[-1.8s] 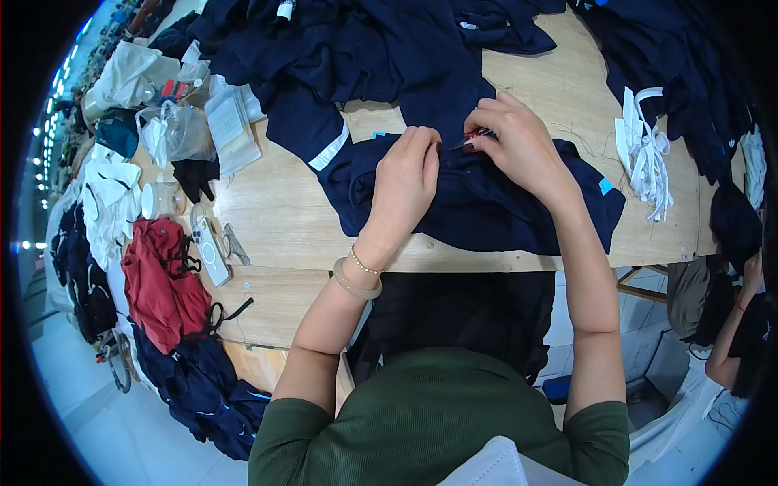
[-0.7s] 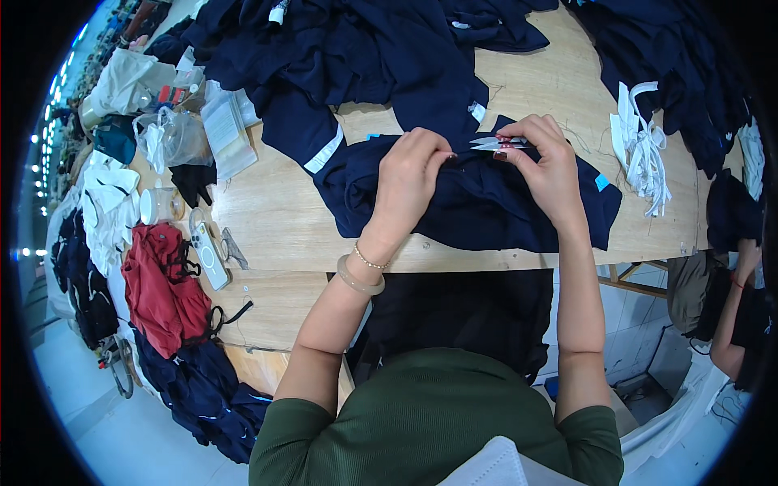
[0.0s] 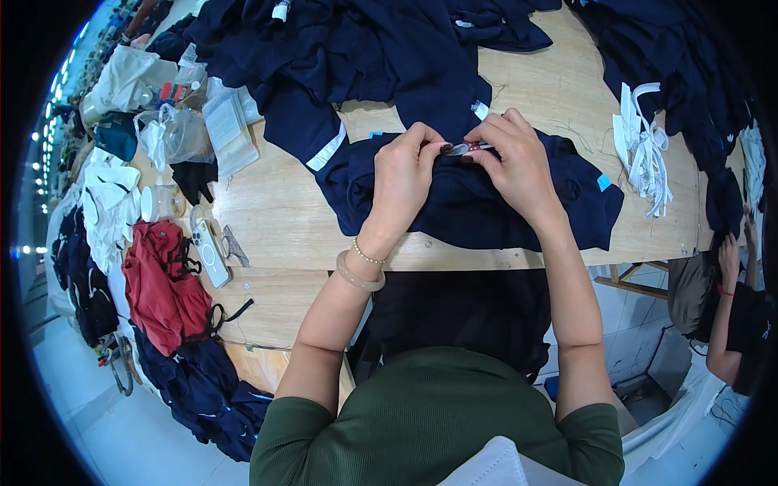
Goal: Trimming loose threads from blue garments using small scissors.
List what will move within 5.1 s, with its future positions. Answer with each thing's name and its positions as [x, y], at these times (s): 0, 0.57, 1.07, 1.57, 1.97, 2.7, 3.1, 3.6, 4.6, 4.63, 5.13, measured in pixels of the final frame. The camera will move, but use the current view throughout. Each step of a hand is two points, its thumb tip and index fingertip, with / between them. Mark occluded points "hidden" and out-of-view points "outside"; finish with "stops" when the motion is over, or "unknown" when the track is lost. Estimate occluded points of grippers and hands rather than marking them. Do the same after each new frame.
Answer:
red-handled thread snips: [468, 148] [580, 148] [513, 146] [401, 163] [403, 159] [422, 205] [419, 183] [405, 186] stops
navy shorts with light blue trim: [472, 197] [454, 190] [451, 189] [475, 186] [478, 187] [460, 180] [451, 203] [447, 211] stops
left hand: [434, 142]/[434, 141] [290, 173]/[291, 165] [337, 168]/[341, 163] [367, 201]/[356, 188] [367, 199]/[359, 191] [374, 204]/[388, 193] [382, 210]/[386, 207] stops
right hand: [473, 154]/[477, 144] [581, 152]/[579, 138] [505, 150]/[502, 135] [387, 174]/[383, 177] [386, 180]/[385, 181] [410, 230]/[413, 232] [424, 178]/[442, 185] [402, 179]/[425, 182] stops

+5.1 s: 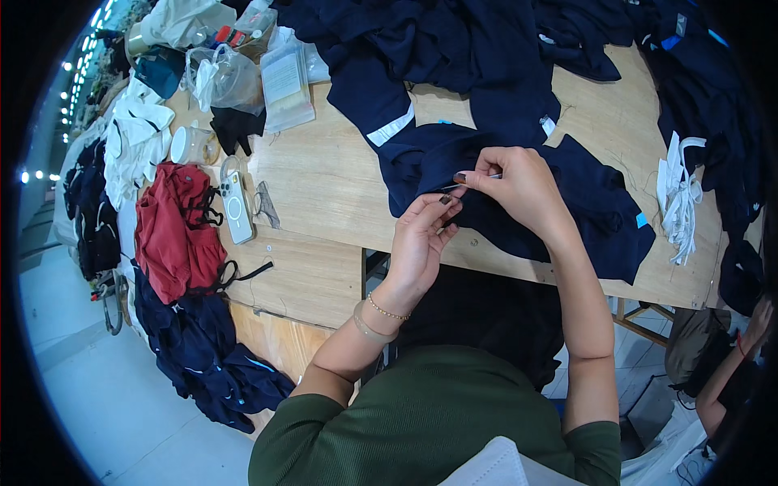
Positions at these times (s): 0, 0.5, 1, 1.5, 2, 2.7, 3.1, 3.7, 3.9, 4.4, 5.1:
red-handled thread snips: [462, 183] [462, 180] [483, 157] [473, 172] [442, 175] [466, 137] [445, 149] [465, 185] [458, 188] [454, 185] [449, 170]
navy shorts with light blue trim: [501, 216] [501, 214] [506, 198] [540, 200] [530, 196] [546, 201] [546, 197] [497, 217] [493, 218] [493, 218] [563, 199]
left hand: [440, 202]/[446, 198] [442, 202]/[446, 198] [476, 282]/[473, 279] [435, 182]/[433, 163] [441, 181]/[441, 172] [444, 171]/[438, 162] [437, 181]/[436, 179] [441, 217]/[446, 207] [441, 217]/[445, 209] [438, 217]/[443, 208] [440, 225]/[444, 223]
right hand: [464, 176]/[489, 184] [461, 171]/[485, 180] [485, 159]/[501, 168] [459, 180]/[455, 175] [452, 173]/[445, 164] [458, 143]/[453, 141] [451, 161]/[453, 156] [467, 182]/[487, 190] [461, 185]/[482, 194] [455, 182]/[474, 193] [467, 175]/[468, 185]

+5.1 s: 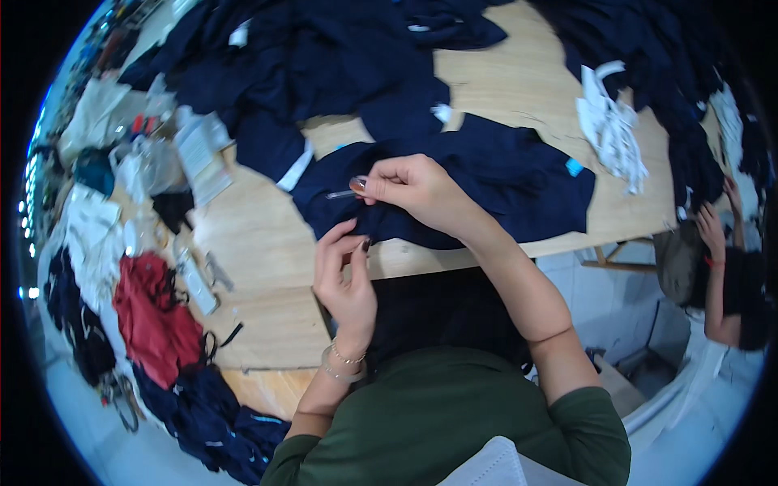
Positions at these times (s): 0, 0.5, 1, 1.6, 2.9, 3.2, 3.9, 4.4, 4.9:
red-handled thread snips: [353, 192] [619, 186] [587, 194] [537, 206] [574, 164] [511, 114] [495, 103] [501, 136] [496, 168]
navy shorts with light blue trim: [474, 179] [457, 185] [457, 184] [455, 185] [449, 179] [459, 185] [465, 179] [461, 181] [467, 187]
left hand: [364, 245]/[367, 241] [526, 199]/[524, 192] [515, 185]/[520, 190] [515, 202]/[519, 205] [497, 226]/[499, 222] [432, 150]/[448, 131] [456, 151]/[465, 131] [438, 142]/[441, 144] [450, 150]/[446, 146]
right hand: [368, 191]/[378, 199] [635, 184]/[605, 180] [599, 187]/[577, 189] [542, 208]/[549, 216] [569, 168]/[555, 167] [517, 114]/[498, 121] [499, 104]/[485, 109] [509, 133]/[501, 146] [505, 161]/[495, 178]

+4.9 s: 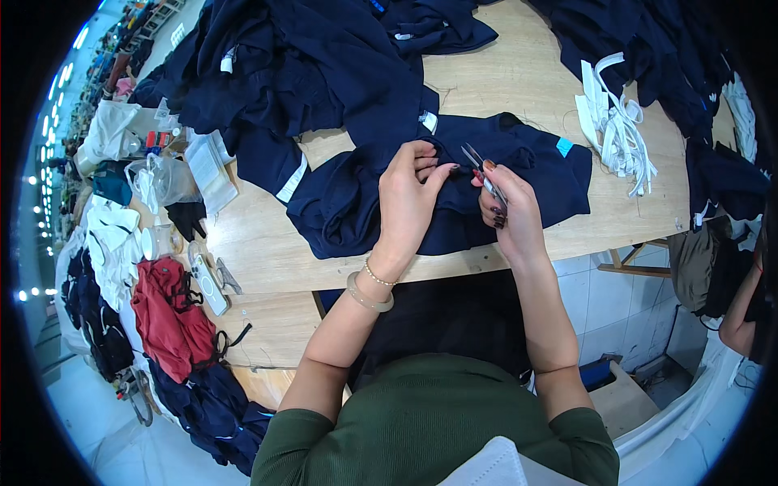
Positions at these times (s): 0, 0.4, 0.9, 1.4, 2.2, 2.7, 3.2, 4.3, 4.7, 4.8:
red-handled thread snips: [481, 174] [471, 180] [462, 180] [463, 175] [536, 157] [548, 155] [558, 150] [551, 102] [587, 158] [577, 160]
navy shorts with light blue trim: [452, 194] [451, 196] [448, 199] [450, 200] [419, 192] stops
left hand: [434, 158]/[430, 154] [425, 161]/[431, 158] [426, 163]/[433, 158] [432, 167]/[438, 163] [369, 156]/[368, 147] [312, 133]/[317, 128] [375, 156]/[387, 129] [302, 146]/[313, 113] [286, 207]/[298, 203] [298, 209]/[312, 207]
right hand: [491, 165]/[480, 184] [474, 175]/[472, 193] [468, 172]/[462, 191] [471, 169]/[465, 186] [550, 148]/[522, 159] [559, 148]/[530, 155] [541, 153]/[530, 155] [528, 100]/[515, 96] [567, 157]/[553, 160] [558, 156]/[544, 160]

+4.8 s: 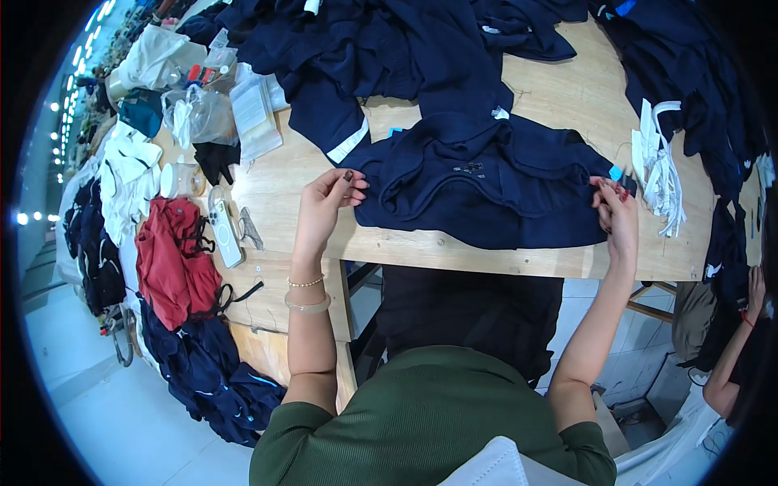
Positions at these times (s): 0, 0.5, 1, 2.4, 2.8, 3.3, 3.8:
red-handled thread snips: [620, 188] [603, 177] [612, 168] [592, 168] [631, 198] [595, 220] [613, 210]
left hand: [346, 173]/[359, 175] [378, 172]/[383, 165] [340, 145]/[362, 135] [354, 161]/[365, 133] [322, 171]/[309, 163] [353, 194]/[339, 190] [429, 183]/[420, 158]
right hand: [604, 181]/[590, 181] [587, 170]/[581, 176] [600, 166]/[589, 161] [569, 190]/[573, 177] [627, 190]/[632, 205] [590, 219]/[599, 224] [602, 216]/[606, 218]

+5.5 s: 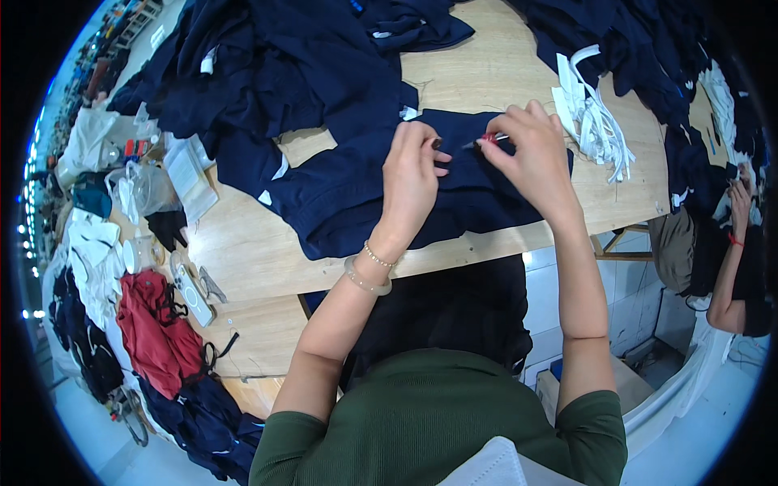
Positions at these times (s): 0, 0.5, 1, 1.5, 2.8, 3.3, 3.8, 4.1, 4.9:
red-handled thread snips: [485, 141] [577, 154] [568, 161] [558, 169] [543, 163] [456, 196] [449, 73] [657, 21] [683, 42]
navy shorts with light blue trim: [447, 188] [410, 179] [427, 190] [436, 196] [417, 183] [417, 183] [420, 156] [497, 123] [515, 117]
left hand: [432, 141]/[437, 144] [499, 153]/[496, 148] [485, 138]/[485, 135] [486, 147]/[484, 147] [423, 118]/[424, 119] [258, 216]/[255, 201] [306, 194]/[295, 182] [344, 175]/[337, 162] [340, 112]/[333, 115]
right hand: [487, 144]/[498, 135] [577, 154]/[576, 151] unknown

